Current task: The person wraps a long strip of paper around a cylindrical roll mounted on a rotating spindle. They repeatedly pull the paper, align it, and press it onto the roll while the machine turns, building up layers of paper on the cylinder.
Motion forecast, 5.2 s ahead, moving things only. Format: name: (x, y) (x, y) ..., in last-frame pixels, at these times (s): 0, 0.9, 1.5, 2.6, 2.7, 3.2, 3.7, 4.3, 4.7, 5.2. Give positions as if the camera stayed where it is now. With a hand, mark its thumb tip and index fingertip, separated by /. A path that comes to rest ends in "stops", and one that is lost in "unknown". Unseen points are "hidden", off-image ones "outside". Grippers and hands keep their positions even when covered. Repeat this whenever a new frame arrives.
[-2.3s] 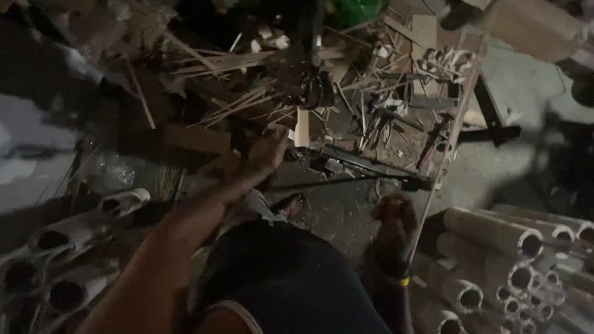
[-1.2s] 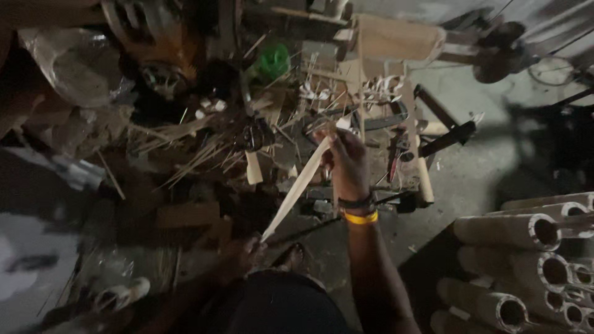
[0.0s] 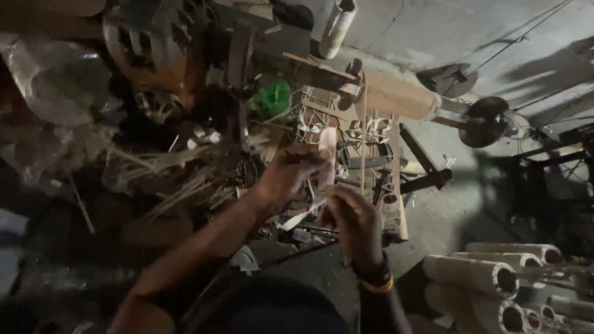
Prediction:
long white paper strip: (320, 190) (347, 132) (329, 142) (339, 135) (333, 143) (320, 152) (314, 156) (317, 159) (317, 158) (308, 164)
thin tan paper-covered wire lead: hidden hidden hidden (286, 114) (286, 120) (286, 157) (278, 165) (284, 168) (289, 167) (280, 176)
left hand: (323, 155)/(329, 158) (345, 128)/(353, 117) (363, 102)/(357, 87) (348, 110)/(343, 110) (346, 121)/(339, 122) (326, 132)/(321, 139) (322, 139)/(322, 142) (324, 141)/(329, 150) (330, 140)/(325, 149) (329, 138)/(331, 142)
right hand: (334, 194)/(326, 188) (348, 150)/(348, 143) (383, 117)/(371, 122) (371, 135)/(371, 121) (355, 139)/(353, 124) (337, 136)/(336, 129) (337, 142)/(340, 123) (335, 141)/(338, 134) (335, 139)/(334, 131) (331, 143)/(329, 137)

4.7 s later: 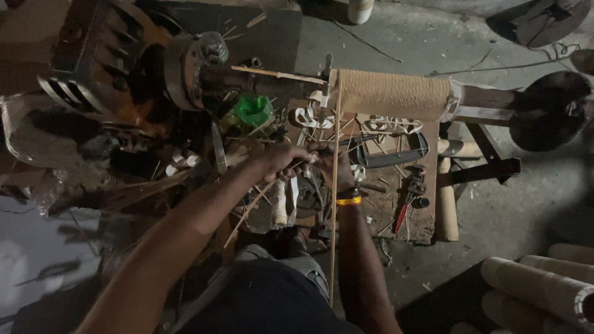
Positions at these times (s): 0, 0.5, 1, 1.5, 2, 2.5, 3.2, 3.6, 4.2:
long white paper strip: (295, 180) (289, 184) (290, 178) (292, 178) (359, 163) (335, 173) (318, 177) stops
thin tan paper-covered wire lead: (260, 195) (258, 202) (260, 199) (266, 194) (310, 185) (293, 195) (289, 204) (285, 202) (273, 201)
left hand: (309, 157)/(305, 169) (312, 152)/(320, 153) (312, 146)/(303, 158) (317, 148)/(315, 151) (330, 118)/(326, 120) (327, 143)/(326, 147) (322, 150)/(322, 153) (319, 150)/(321, 154) (319, 151)/(317, 156)
right hand: (317, 154)/(315, 145) (315, 157)/(314, 149) (326, 153)/(323, 146) (333, 150)/(330, 143) (390, 129)/(385, 128) (355, 157)/(360, 135) (341, 149)/(336, 142) (338, 144)/(333, 141) (332, 152)/(331, 147)

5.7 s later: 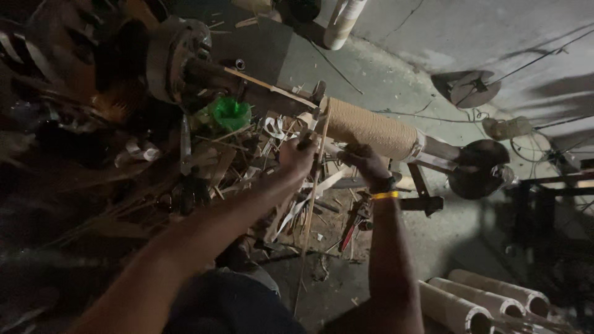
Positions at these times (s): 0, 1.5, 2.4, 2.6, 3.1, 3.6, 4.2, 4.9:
long white paper strip: (327, 184) (269, 44) (238, 143) (231, 143) (229, 146) (234, 151) (232, 152) (355, 167)
thin tan paper-covered wire lead: (286, 202) (309, 204) (302, 205) (296, 204) (299, 206) (299, 207) (300, 205) (305, 205)
left hand: (316, 141)/(317, 145) (328, 136)/(327, 136) (316, 140)/(314, 141) (311, 143)/(317, 144) (314, 143)/(305, 143) (316, 140)/(317, 142) stops
right hand: (339, 155)/(339, 159) (342, 60)/(323, 20) (292, 163)/(294, 159) (285, 160)/(288, 154) (298, 152)/(301, 147) (329, 148)/(333, 143) (333, 146)/(327, 138) (377, 181)/(380, 170)

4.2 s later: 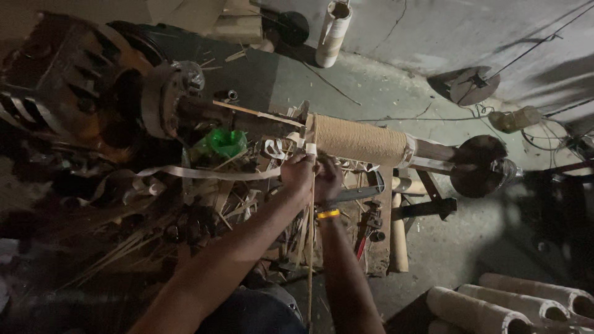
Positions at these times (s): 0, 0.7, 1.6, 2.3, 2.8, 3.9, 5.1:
long white paper strip: (232, 176) (355, 176) (346, 194) (347, 180) (345, 178) (336, 165) (372, 191)
left hand: (313, 153)/(315, 155) (317, 154)/(317, 154) (311, 161)/(318, 161) (319, 158)/(323, 155) (318, 157)/(325, 167) (317, 141)/(324, 155) (311, 148)/(314, 157)
right hand: (330, 159)/(323, 151) (379, 188)/(381, 177) (320, 147)/(318, 143) (321, 149)/(323, 153) (322, 147)/(325, 150) (323, 132)/(328, 136) (314, 133)/(318, 139)

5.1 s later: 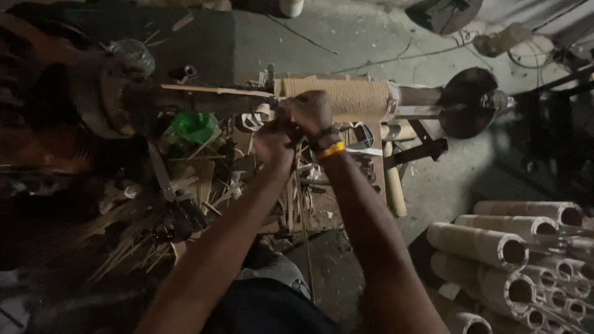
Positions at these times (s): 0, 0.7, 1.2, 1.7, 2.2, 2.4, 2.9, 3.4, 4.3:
long white paper strip: (357, 151) (364, 150) (357, 149) (328, 137) (337, 146) (338, 146) (336, 147) (329, 135) (351, 120)
left hand: (286, 116)/(291, 126) (288, 109)/(294, 125) (289, 108)/(296, 123) (295, 106)/(302, 122) (294, 121)/(300, 125) (302, 121)/(298, 125) (293, 112)/(300, 125) (292, 108)/(299, 122) (279, 139)/(278, 125)
right hand: (286, 100)/(293, 105) (298, 102)/(300, 108) (298, 102)/(294, 104) (293, 97)/(303, 98) (293, 101)/(298, 95) (290, 99)/(297, 93) (291, 95)/(295, 92) (308, 102)/(319, 103) (331, 107)/(336, 112)

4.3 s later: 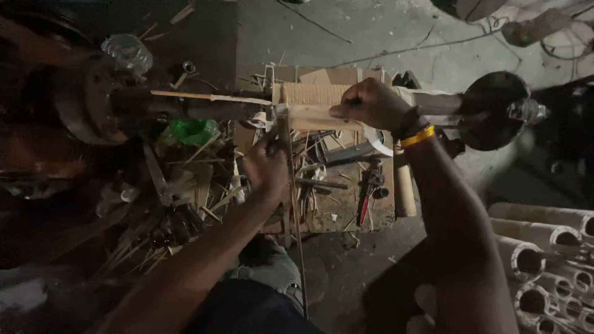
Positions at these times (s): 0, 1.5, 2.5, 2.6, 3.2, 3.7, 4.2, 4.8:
long white paper strip: (357, 127) (207, 208) (240, 230) (238, 232) (236, 215) (239, 210) (239, 223) (341, 149)
thin tan paper-covered wire lead: (285, 190) (304, 177) (303, 178) (303, 178) (304, 183) (303, 186) (306, 181) (305, 171)
left hand: (279, 145)/(278, 130) (298, 115)/(290, 115) (283, 128)/(282, 131) (279, 133)/(279, 133) (260, 166)/(266, 175) (237, 180)/(240, 185) (243, 194)/(248, 186) (349, 164)/(355, 169)
right hand: (335, 113)/(341, 117) (159, 317)/(170, 300) (302, 134)/(298, 141) (297, 136)/(295, 145) (303, 137)/(299, 139) (302, 136)/(297, 146) (302, 135)/(301, 134) (302, 141)/(296, 143)

